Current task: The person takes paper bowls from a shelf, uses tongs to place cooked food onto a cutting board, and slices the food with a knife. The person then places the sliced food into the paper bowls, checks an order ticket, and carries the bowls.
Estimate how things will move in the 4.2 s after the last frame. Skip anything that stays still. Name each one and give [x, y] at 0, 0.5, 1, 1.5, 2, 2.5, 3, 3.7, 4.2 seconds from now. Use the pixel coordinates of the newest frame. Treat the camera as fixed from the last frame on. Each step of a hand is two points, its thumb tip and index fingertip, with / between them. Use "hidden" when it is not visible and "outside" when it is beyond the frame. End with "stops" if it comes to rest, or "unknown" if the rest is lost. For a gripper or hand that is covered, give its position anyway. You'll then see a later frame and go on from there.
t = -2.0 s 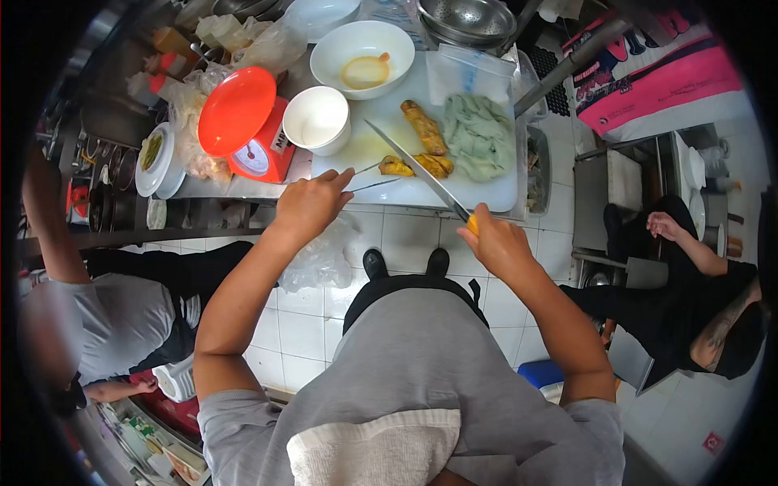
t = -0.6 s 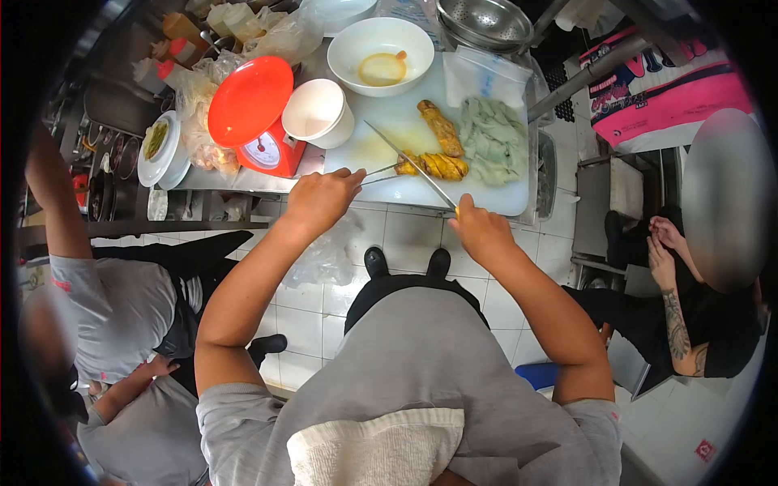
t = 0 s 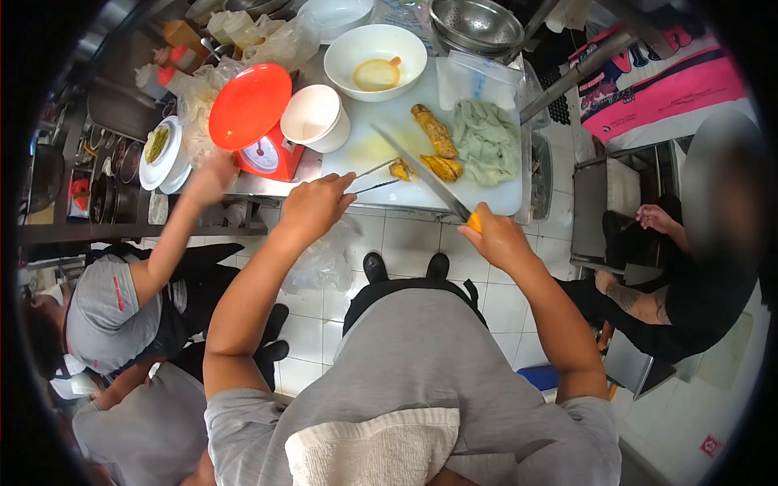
yellow-handled knife: [442, 192] [520, 136] [485, 100] [490, 105] stops
metal tongs: [362, 182] [354, 171] [357, 158] [348, 160] stops
piece of yellow cooked chicken: [427, 169] [427, 169] [427, 169] [432, 168] [431, 174] [429, 174] [307, 106] [314, 120] [314, 120]
left hand: [350, 195]/[352, 174] [351, 183]/[335, 160] [377, 175]/[376, 139] [400, 173]/[422, 138] [406, 180]/[427, 152] [407, 182]/[420, 160] [305, 124]/[304, 97] [285, 155]/[281, 140] [352, 180]/[346, 161]
right hand: [462, 231]/[480, 217] [543, 172]/[545, 148] [504, 123]/[503, 107] [448, 187]/[454, 154] [432, 188]/[443, 157] [428, 182]/[433, 159] [317, 101]/[310, 79] [454, 126]/[449, 111] [485, 187]/[487, 172]

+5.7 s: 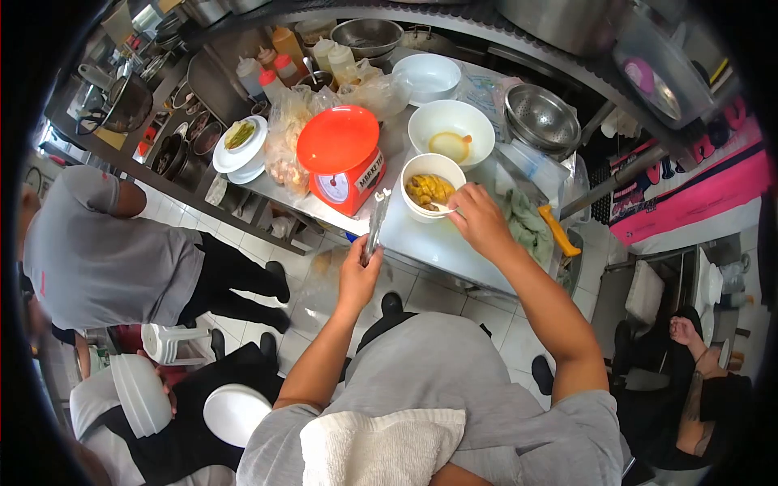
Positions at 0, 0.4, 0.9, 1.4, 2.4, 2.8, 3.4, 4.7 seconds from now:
yellow-handled knife: [537, 198] [537, 198] [537, 198] [537, 198] [538, 198] [563, 228] [553, 319] [519, 302]
metal tongs: [376, 227] [370, 240] [377, 251] [382, 268] [461, 213] [471, 202] [473, 259] [468, 263]
piece of yellow cooked chicken: [429, 191] [432, 185] [337, 120] [329, 126] stops
piece of yellow cooked chicken: [483, 205] [483, 205] [483, 205] [483, 205] [483, 205] [489, 212] [488, 261] [485, 264]
white paper bowl: [432, 185] [434, 178] [340, 114] [327, 124] stops
white paper bowl: [428, 211] [430, 186] stops
left hand: [381, 248]/[374, 237] [373, 255]/[366, 245] [378, 267]/[367, 251] [381, 285]/[371, 268] [447, 209]/[463, 190] [464, 195]/[475, 185] [458, 264]/[460, 250] [442, 268]/[459, 255]
right hand: [450, 211]/[455, 202] [450, 202]/[456, 192] [358, 131]/[362, 120] [468, 203]/[475, 196] [555, 236]/[556, 210] [573, 278]/[580, 256] [563, 356]/[569, 339] [523, 333]/[537, 329]

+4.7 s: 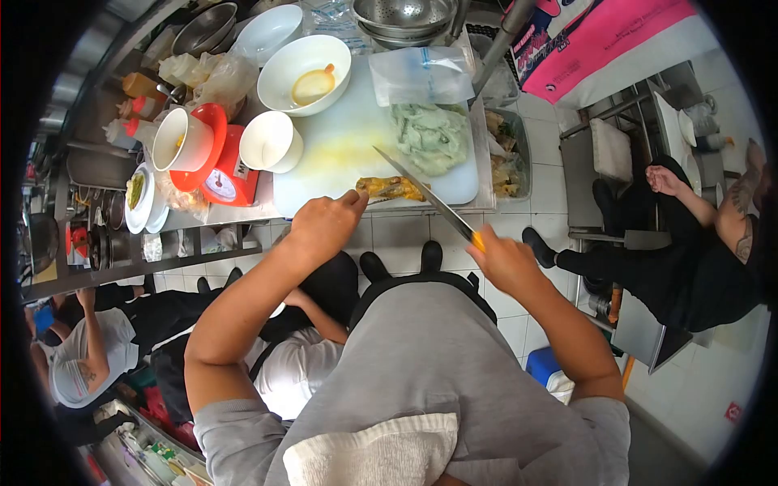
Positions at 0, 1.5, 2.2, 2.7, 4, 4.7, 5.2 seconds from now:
yellow-handled knife: [447, 214] [454, 209] [465, 231] [465, 229] [459, 230] [409, 193] [417, 202]
metal tongs: [366, 198] [362, 200] [363, 195] [364, 192] [344, 200] [352, 198] [353, 198]
left hand: [342, 216]/[354, 194] [346, 212]/[351, 183] [336, 214]/[353, 187] [336, 210]/[351, 187] [329, 220]/[333, 189] [324, 213]/[339, 188] [327, 212]/[342, 191]
right hand: [468, 247]/[485, 235] [477, 250]/[496, 239] [493, 272]/[511, 261] [495, 269]/[511, 258] [486, 272]/[506, 260] [442, 230]/[457, 215] [453, 243]/[470, 230]

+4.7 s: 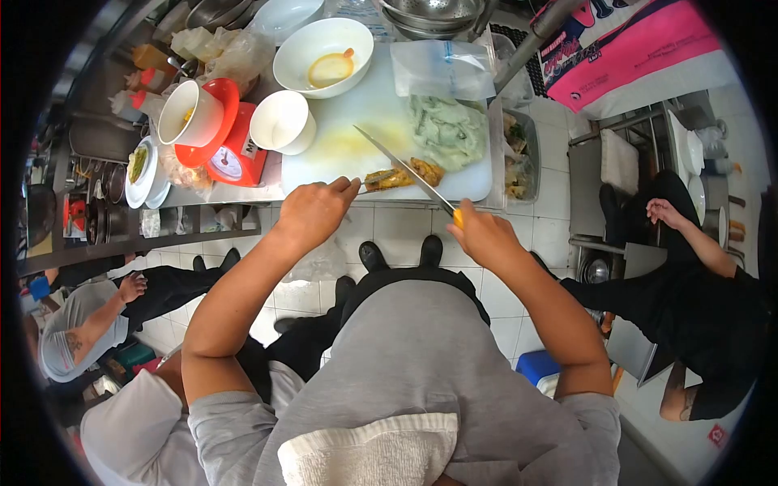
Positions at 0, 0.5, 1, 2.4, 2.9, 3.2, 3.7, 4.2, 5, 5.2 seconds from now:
yellow-handled knife: [425, 187] [433, 198] [449, 211] [465, 223] [426, 200] [441, 210] [458, 224] [440, 212] [451, 222] [447, 220]
metal tongs: [365, 187] [365, 187] [365, 188] [352, 192] [357, 194] [355, 195] [339, 198] [346, 197] stops
left hand: [334, 200]/[352, 176] [337, 199]/[354, 179] [342, 199]/[353, 178] [324, 205]/[340, 183] [330, 208]/[346, 188] [332, 208]/[344, 187] [326, 217]/[327, 188] [330, 210]/[335, 192] stops
right hand: [453, 227]/[469, 213] [462, 241]/[480, 229] [473, 249]/[491, 234] [497, 263]/[513, 248] [455, 239]/[471, 221] [468, 245]/[486, 230] [486, 264]/[506, 250] [468, 249]/[487, 235] [476, 259]/[493, 243] [471, 257]/[487, 243]

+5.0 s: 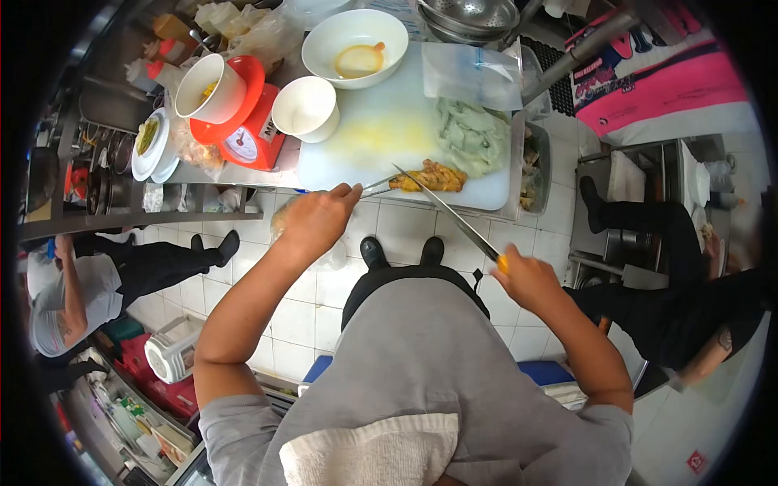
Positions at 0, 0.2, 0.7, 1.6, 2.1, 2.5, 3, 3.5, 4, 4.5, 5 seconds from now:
yellow-handled knife: [467, 228] [462, 226] [458, 214] [472, 237] [466, 233] [428, 194] [437, 208] [463, 236] [502, 200] [490, 126] [515, 172]
metal tongs: [367, 190] [368, 189] [359, 190] [362, 191] [362, 191] [361, 191] [360, 193] [354, 189] [346, 192] [340, 153] [333, 154]
left hand: [347, 201]/[355, 185] [350, 202]/[358, 187] [344, 204]/[348, 182] [348, 202]/[353, 186] [342, 202]/[351, 185] [347, 202]/[352, 186] [348, 204]/[352, 189] [342, 200]/[346, 186] [346, 209]/[336, 181] [345, 169]/[329, 142] [336, 169]/[329, 146]
right hand: [487, 267]/[506, 253] [482, 264]/[499, 253] [481, 257]/[502, 243] [494, 274]/[513, 262] [492, 276]/[513, 265] [456, 235]/[474, 221] [459, 247]/[479, 233] [484, 274]/[505, 261] [525, 257]/[537, 248] [519, 155]/[519, 126] [538, 219]/[542, 193]

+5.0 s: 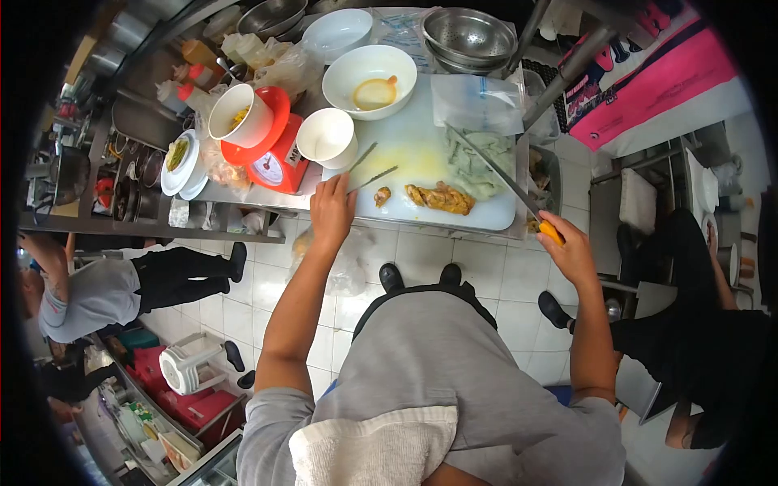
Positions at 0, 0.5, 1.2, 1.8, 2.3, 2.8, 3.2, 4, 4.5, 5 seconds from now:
yellow-handled knife: [517, 191] [537, 192] [535, 206] [466, 176] [470, 175] [470, 177] [469, 174] [469, 174] hidden hidden
piece of yellow cooked chicken: [439, 198] [439, 198] [439, 198] [439, 198] [437, 198] [441, 198] [439, 199] [432, 198] [371, 159] [339, 139]
left hand: [355, 193]/[348, 172] [395, 201]/[392, 183] [399, 208]/[400, 187] [401, 206]/[417, 178] [411, 216]/[431, 179] [404, 212]/[424, 179] [408, 209]/[425, 180] [407, 201]/[417, 187] [345, 174]/[348, 155] [315, 143]/[312, 127]
right hand: [540, 234]/[543, 210] [559, 236]/[563, 213] [557, 238]/[558, 218] [482, 199]/[485, 175] [441, 215]/[453, 180] [479, 211]/[493, 198] [450, 217]/[468, 195] [432, 208]/[435, 185] [372, 166]/[370, 143] [325, 124]/[327, 112]

